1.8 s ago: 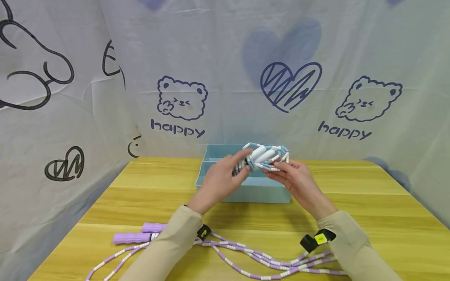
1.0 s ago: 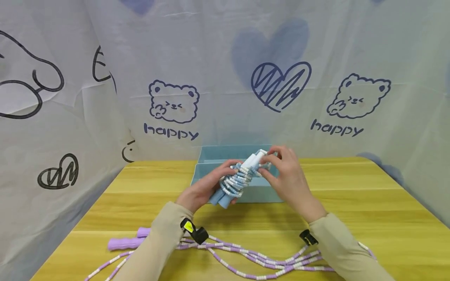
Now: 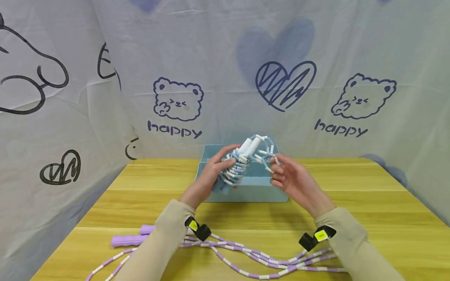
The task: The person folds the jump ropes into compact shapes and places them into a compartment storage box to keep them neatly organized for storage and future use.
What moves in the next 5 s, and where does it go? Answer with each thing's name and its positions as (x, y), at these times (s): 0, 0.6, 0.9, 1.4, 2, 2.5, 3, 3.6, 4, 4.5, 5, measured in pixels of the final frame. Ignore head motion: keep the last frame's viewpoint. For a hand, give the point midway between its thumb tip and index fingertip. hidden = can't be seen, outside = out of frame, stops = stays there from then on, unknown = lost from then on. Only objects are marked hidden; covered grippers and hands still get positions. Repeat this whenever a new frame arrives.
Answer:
blue and white beaded jump rope: (240, 162) (239, 159) (239, 155) (245, 151) (242, 151) (241, 161) (237, 165) (239, 174) (241, 176) (233, 160) (244, 147)
left hand: (236, 152) (231, 149) (230, 147) (241, 150) (242, 156) (239, 167) (233, 170) (232, 173) (233, 176) (226, 162) (237, 147)
right hand: (273, 156) (254, 169) (240, 175) (241, 171) (237, 177) (238, 177) (257, 166) (264, 160) (266, 161) (259, 158) (260, 158)

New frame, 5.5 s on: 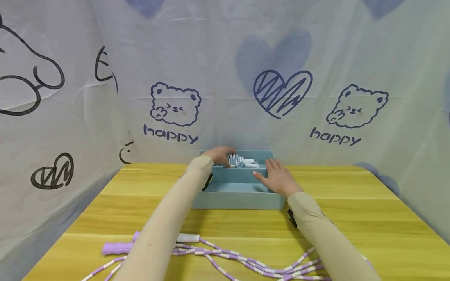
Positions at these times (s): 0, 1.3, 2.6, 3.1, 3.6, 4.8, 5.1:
purple and white beaded jump rope: (218, 254) (218, 254) (218, 254) (210, 252) (209, 250) (247, 208) (250, 203)
left hand: (233, 160) (229, 157) (176, 229) (175, 234) (180, 232) (243, 205) (243, 206)

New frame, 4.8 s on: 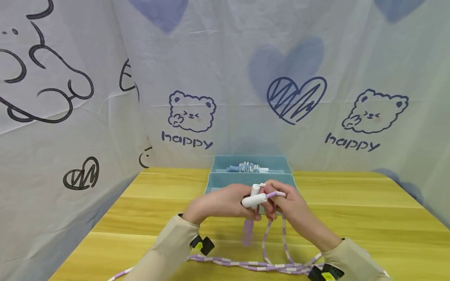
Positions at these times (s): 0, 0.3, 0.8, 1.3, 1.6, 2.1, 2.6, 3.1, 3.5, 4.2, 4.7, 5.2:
purple and white beaded jump rope: (262, 212) (264, 207) (263, 177) (261, 172) (263, 178) (246, 158) (266, 173) (276, 184) (270, 192) (265, 206) (264, 212) (265, 212)
left hand: (257, 209) (258, 210) (233, 191) (227, 190) (224, 195) (236, 180) (264, 187) (269, 197) (254, 198) (244, 201) (247, 209) (257, 207)
right hand: (260, 192) (267, 185) (297, 176) (313, 162) (316, 158) (310, 160) (275, 179) (263, 194) (272, 190) (270, 203) (261, 205) (260, 198)

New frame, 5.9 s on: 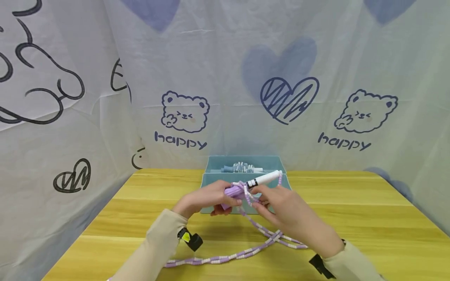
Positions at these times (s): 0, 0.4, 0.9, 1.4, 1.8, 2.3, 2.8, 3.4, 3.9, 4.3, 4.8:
purple and white beaded jump rope: (250, 190) (251, 188) (252, 187) (249, 190) (252, 192) (250, 195) (246, 183) (252, 185) (247, 181) (250, 199) (250, 197)
left hand: (238, 202) (242, 201) (245, 197) (240, 195) (242, 199) (240, 199) (237, 190) (243, 189) (238, 185) (242, 201) (247, 199)
right hand: (248, 198) (245, 203) (248, 202) (259, 184) (267, 176) (266, 181) (266, 185) (243, 211) (241, 215) (248, 201) (251, 197)

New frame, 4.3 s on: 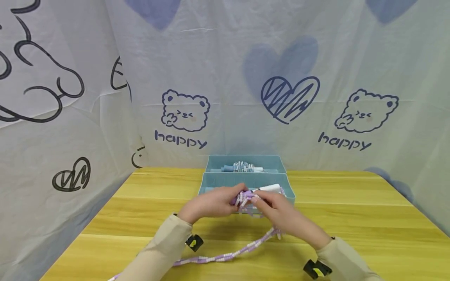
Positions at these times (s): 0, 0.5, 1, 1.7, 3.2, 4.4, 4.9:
purple and white beaded jump rope: (250, 198) (251, 197) (248, 186) (252, 201) (250, 187) (256, 191) (257, 196)
left hand: (242, 200) (247, 198) (232, 187) (238, 201) (241, 184) (248, 189) (254, 193)
right hand: (248, 200) (251, 197) (276, 192) (308, 171) (293, 183) (259, 204) (257, 180)

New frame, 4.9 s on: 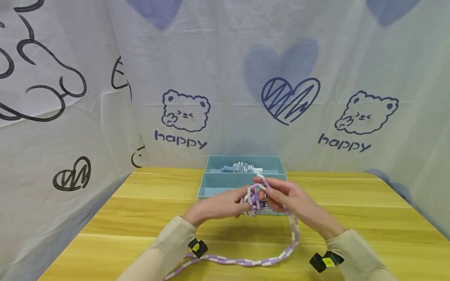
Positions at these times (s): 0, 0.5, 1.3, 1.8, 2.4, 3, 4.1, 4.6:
left hand: (254, 194) (259, 208) (256, 204) (246, 198) (247, 192) (239, 189) (250, 188) (244, 183)
right hand: (257, 182) (254, 184) (260, 183) (272, 180) (272, 191) (278, 192) (289, 175) (283, 185)

